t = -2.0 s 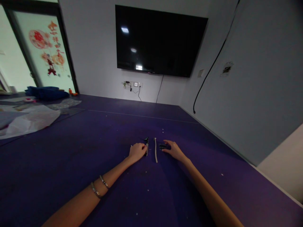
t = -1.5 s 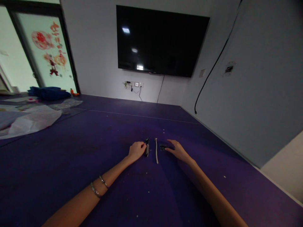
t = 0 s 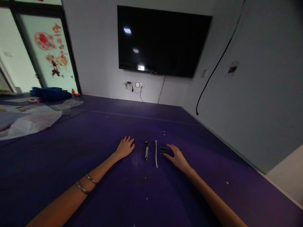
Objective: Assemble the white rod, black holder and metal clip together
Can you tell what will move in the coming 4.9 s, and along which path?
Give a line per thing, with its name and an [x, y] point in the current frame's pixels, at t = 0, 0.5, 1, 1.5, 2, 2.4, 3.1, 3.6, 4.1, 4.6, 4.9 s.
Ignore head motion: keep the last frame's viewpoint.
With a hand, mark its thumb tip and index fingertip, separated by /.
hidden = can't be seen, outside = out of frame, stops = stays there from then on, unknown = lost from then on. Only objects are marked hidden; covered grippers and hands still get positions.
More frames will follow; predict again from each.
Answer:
black and silver razor handle: [147, 151] [147, 151] [147, 151] [147, 151] [147, 151] [147, 151] [147, 151] [147, 149] [142, 144] [137, 144] [138, 145]
small dark razor head: [146, 142] [146, 142] [146, 142] [146, 142] [146, 142] [146, 142] [149, 142] [150, 141] [145, 135] [139, 137] [141, 137]
left hand: [134, 144]/[134, 139] [134, 144]/[134, 139] [134, 144]/[134, 139] [134, 144]/[134, 139] [134, 144]/[134, 139] [133, 142]/[134, 141] [150, 146]/[148, 144] [151, 145]/[148, 147] [145, 137]/[144, 141] [139, 138]/[142, 140] [139, 136]/[141, 142]
right hand: [165, 154]/[166, 145] [166, 154]/[165, 147] [166, 154]/[164, 146] [177, 153]/[175, 148] stops

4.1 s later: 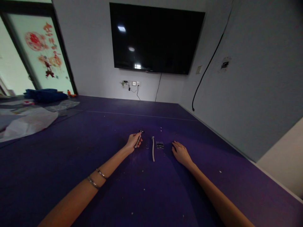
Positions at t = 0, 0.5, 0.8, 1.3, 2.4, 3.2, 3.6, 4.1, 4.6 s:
black and silver razor handle: [139, 140] [135, 141] [135, 141] [137, 146] [135, 145] [140, 145] [141, 145] [141, 145] [139, 143]
small dark razor head: [142, 132] [136, 133] [138, 134] [140, 140] [137, 136] [143, 136] stops
left hand: [142, 133]/[141, 137] [136, 135]/[139, 137] [136, 133]/[138, 138] [138, 139]/[138, 143] [137, 137]/[138, 142] [143, 138]/[142, 147] [144, 139]/[143, 147] [144, 139]/[143, 147] [141, 137]/[141, 145]
right hand: [173, 148]/[172, 143] [173, 148]/[172, 144] [174, 148]/[172, 143] [173, 148]/[172, 144] [173, 148]/[172, 144] [158, 134]/[156, 133] [146, 135]/[143, 136] stops

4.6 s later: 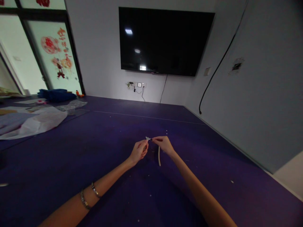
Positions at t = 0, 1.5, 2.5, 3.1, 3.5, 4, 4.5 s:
black and silver razor handle: [145, 146] [144, 143] [152, 136] [151, 139] [152, 140] [155, 141] [155, 142]
white rod: [159, 153] [165, 145] [178, 133] [173, 137] stops
left hand: [148, 140]/[147, 148] [144, 137]/[149, 141] [159, 139]/[156, 138] [160, 143]/[157, 141] [161, 144]/[157, 141] stops
right hand: [152, 140]/[150, 140] [166, 146]/[165, 139] [183, 137]/[178, 134] [180, 139]/[174, 137] stops

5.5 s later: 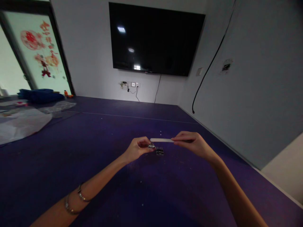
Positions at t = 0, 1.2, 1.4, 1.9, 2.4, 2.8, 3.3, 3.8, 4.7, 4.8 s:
white rod: [170, 141] [169, 143] [170, 143] [169, 144] [171, 142] [172, 142] [173, 146] [173, 143] stops

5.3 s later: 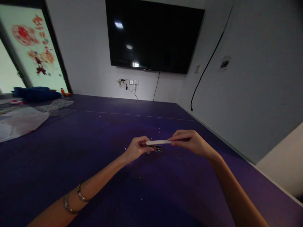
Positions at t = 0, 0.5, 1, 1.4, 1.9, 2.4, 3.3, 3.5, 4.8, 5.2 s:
black and silver razor handle: [147, 146] [147, 146] [147, 146] [148, 144] [148, 144] [146, 139] [145, 137] [144, 137] [148, 140] [149, 144]
white rod: [167, 142] [167, 141] [168, 142] [171, 141] [173, 138] [170, 129] [163, 149] [162, 154] [160, 157] [159, 156]
left hand: [155, 150]/[152, 147] [155, 150]/[151, 146] [155, 150]/[151, 147] [154, 149]/[151, 146] [154, 147]/[151, 145] [149, 140]/[149, 140] [146, 138]/[149, 139] [146, 138]/[148, 139] [151, 144]/[152, 140] [153, 146]/[152, 143]
right hand: [173, 143]/[168, 141] [173, 143]/[168, 141] [173, 143]/[168, 141] [176, 143]/[172, 141] [176, 139]/[172, 137] [171, 133]/[167, 125] [162, 151]/[160, 141] [161, 152]/[159, 143] [159, 154]/[159, 144] [158, 156]/[159, 146]

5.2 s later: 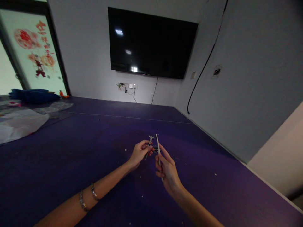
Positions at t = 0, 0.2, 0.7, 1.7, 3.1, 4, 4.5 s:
white rod: [159, 155] [158, 155] [156, 158] [158, 156] [164, 141] stops
right hand: [158, 155]/[159, 146] [157, 155]/[158, 146] [156, 155]/[157, 147] [157, 154]/[159, 146] [165, 136]/[168, 147] stops

